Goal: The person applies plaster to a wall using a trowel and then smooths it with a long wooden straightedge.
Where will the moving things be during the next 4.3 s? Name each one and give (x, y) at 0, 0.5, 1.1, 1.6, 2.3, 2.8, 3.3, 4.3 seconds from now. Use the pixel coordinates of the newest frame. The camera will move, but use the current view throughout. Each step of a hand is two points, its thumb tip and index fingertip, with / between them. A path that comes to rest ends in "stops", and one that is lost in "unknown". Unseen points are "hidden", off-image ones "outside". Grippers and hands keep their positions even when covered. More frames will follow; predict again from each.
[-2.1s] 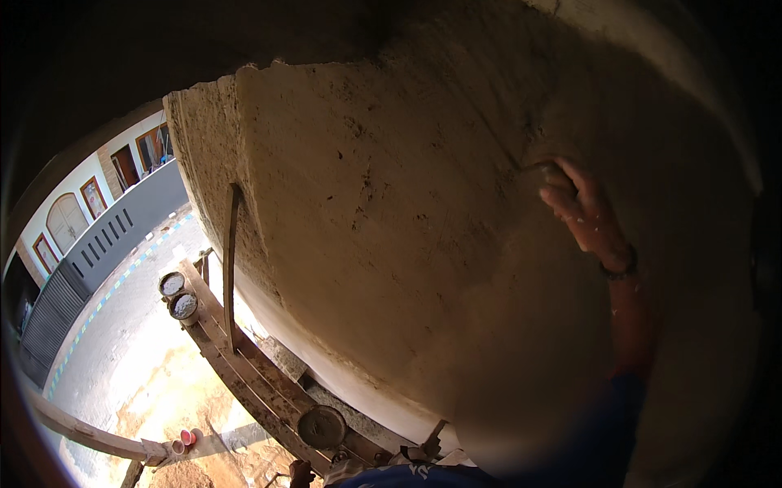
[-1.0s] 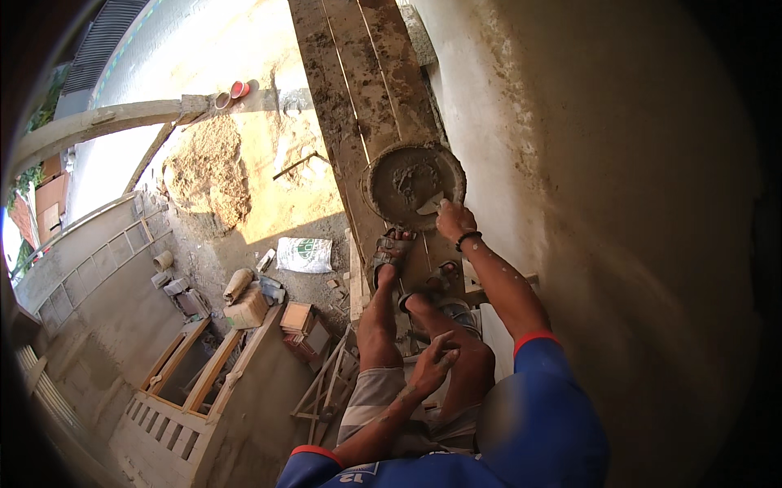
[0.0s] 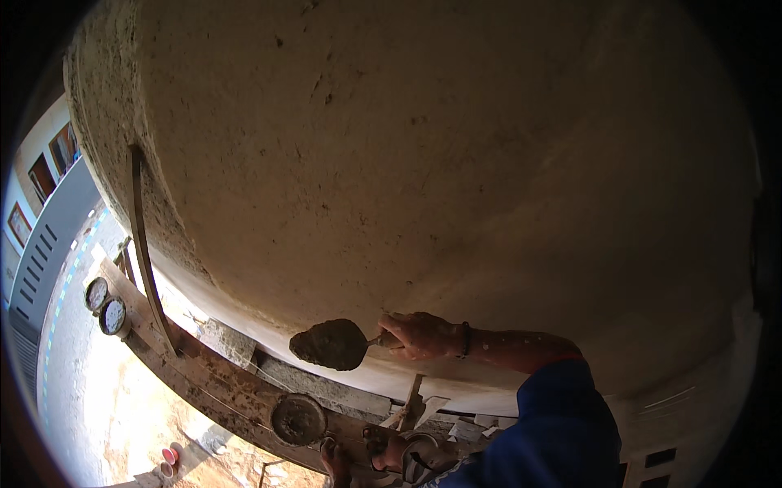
pointed metal trowel with wooden handle: (340, 345) (574, 365) (487, 268) (336, 414) (307, 419) (318, 378) (535, 264) (387, 388)
left hand: (337, 446)/(331, 438) (317, 405)/(311, 397) (329, 444)/(327, 442) (387, 462)/(383, 460) (378, 455)/(375, 453) (363, 452)/(354, 444) (332, 420)/(329, 414) (377, 444)/(373, 441)
right hand: (395, 348)/(388, 327) (664, 315)/(641, 265) (564, 294)/(547, 270) (346, 412)/(352, 410) (331, 419)/(326, 413) (362, 384)/(355, 370) (626, 280)/(614, 240) (431, 385)/(421, 370)

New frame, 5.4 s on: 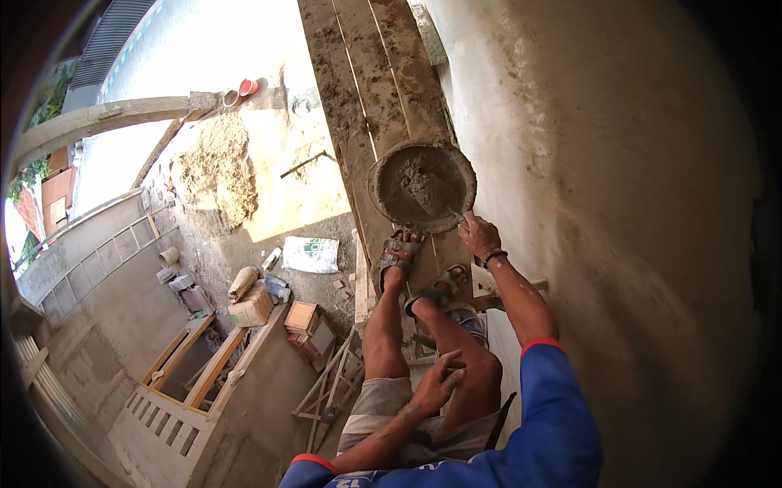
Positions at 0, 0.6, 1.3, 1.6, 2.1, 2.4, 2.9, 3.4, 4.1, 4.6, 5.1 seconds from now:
pointed metal trowel with wooden handle: (433, 195) hidden hidden hidden (517, 330) (474, 222) (415, 194) (511, 227) hidden hidden (622, 395)
left hand: (463, 371)/(459, 351) (487, 319)/(485, 282) (497, 304)/(499, 266) (434, 316)/(427, 300) (478, 367)/(473, 345) (459, 374)/(454, 355) (455, 373)/(450, 354) (452, 355)/(454, 336) (532, 296)/(534, 246) (459, 298)/(460, 273) (489, 345)/(486, 325)

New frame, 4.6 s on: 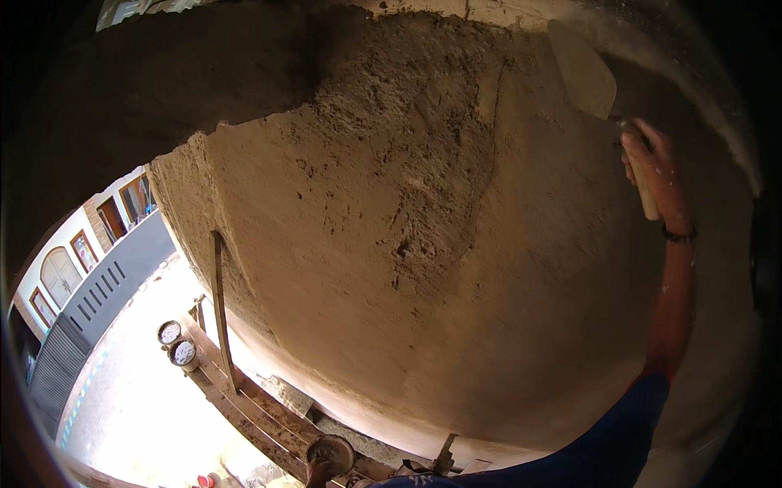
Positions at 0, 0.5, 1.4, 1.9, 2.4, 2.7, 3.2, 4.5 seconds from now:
pointed metal trowel with wooden handle: (590, 84) (367, 425) (322, 457) (330, 440) (407, 288) (427, 231) (447, 238) (329, 464)
left hand: (331, 463)/(330, 459) (380, 471)/(376, 469) outside outside/(362, 485) (323, 444)/(319, 437) (325, 434)/(321, 429) (314, 473)/(311, 471) outside
right hand: (623, 135)/(627, 124) (395, 427)/(393, 418) (342, 457)/(342, 453) (355, 443)/(353, 436) (488, 297)/(485, 263) (528, 225)/(497, 202) (507, 265)/(506, 235) (347, 467)/(344, 462)

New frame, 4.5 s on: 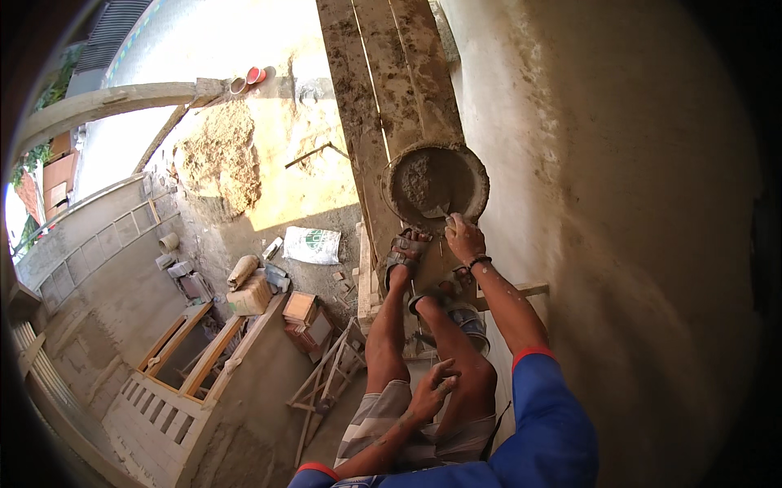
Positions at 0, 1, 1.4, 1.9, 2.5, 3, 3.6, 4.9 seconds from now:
pointed metal trowel with wooden handle: (431, 195) hidden hidden hidden (583, 399) (472, 220) (444, 202) hidden
left hand: (455, 376)/(452, 360) (513, 310)/(517, 276) (516, 262)/(519, 239) (423, 279)/(429, 260) (418, 342)/(417, 315) (462, 373)/(459, 353) (467, 372)/(463, 352) (462, 327)/(469, 314)

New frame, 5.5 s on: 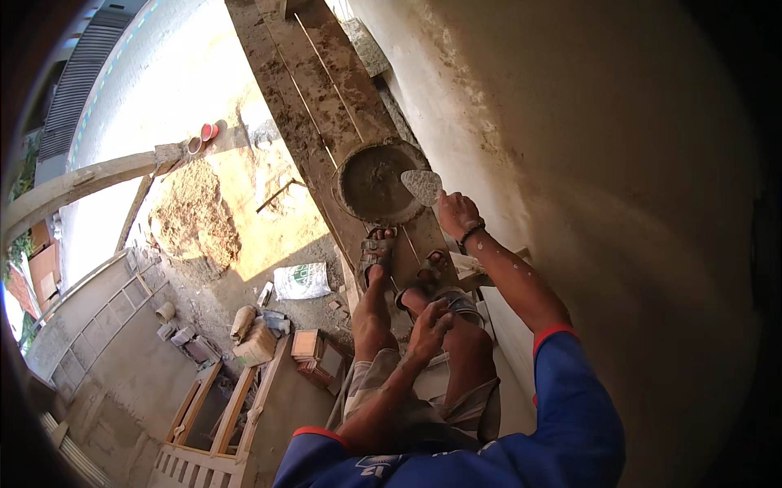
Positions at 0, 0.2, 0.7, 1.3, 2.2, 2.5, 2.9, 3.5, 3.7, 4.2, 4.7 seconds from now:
pointed metal trowel with wooden handle: (424, 188) (409, 188) (389, 196) (534, 239) hidden hidden (428, 212) (391, 192) (381, 194) (410, 184) hidden
left hand: (443, 312)/(440, 299) (448, 315)/(443, 301) (448, 314)/(444, 300) (430, 279)/(430, 262) (360, 267)/(355, 247) (373, 258)/(373, 246) (444, 330)/(440, 319) (442, 329)/(440, 319) (436, 331)/(435, 321) (432, 313)/(428, 300) (408, 277)/(403, 257)
right hand: (432, 212)/(435, 210) (414, 198)/(423, 199) (415, 215)/(418, 205) (559, 297)/(571, 273) unknown

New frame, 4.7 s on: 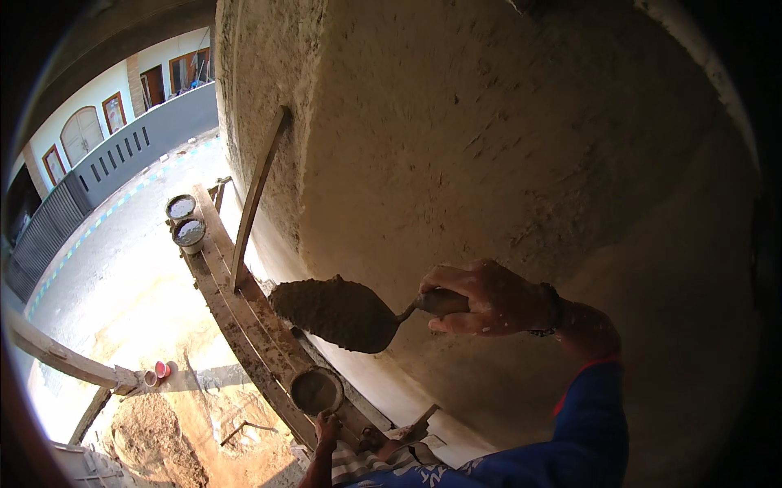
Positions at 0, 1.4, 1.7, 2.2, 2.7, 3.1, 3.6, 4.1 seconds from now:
pointed metal trowel with wooden handle: (352, 317) (330, 390) (319, 394) (320, 380) (347, 324) (311, 374) (370, 361) (408, 325)
left hand: (336, 417)/(332, 411) (368, 443)/(367, 443) (366, 443)/(366, 444) (361, 439)/(362, 437) (352, 416)/(350, 411) (336, 425)/(328, 414) (328, 406)/(324, 397) (366, 424)/(365, 418)
right hand: (443, 322)/(436, 294) (340, 397)/(341, 392) (328, 400)/(330, 396) (339, 392)/(341, 386) (396, 341)/(394, 320) (379, 378)/(371, 358) (437, 364)/(429, 343) (443, 356)/(438, 339)

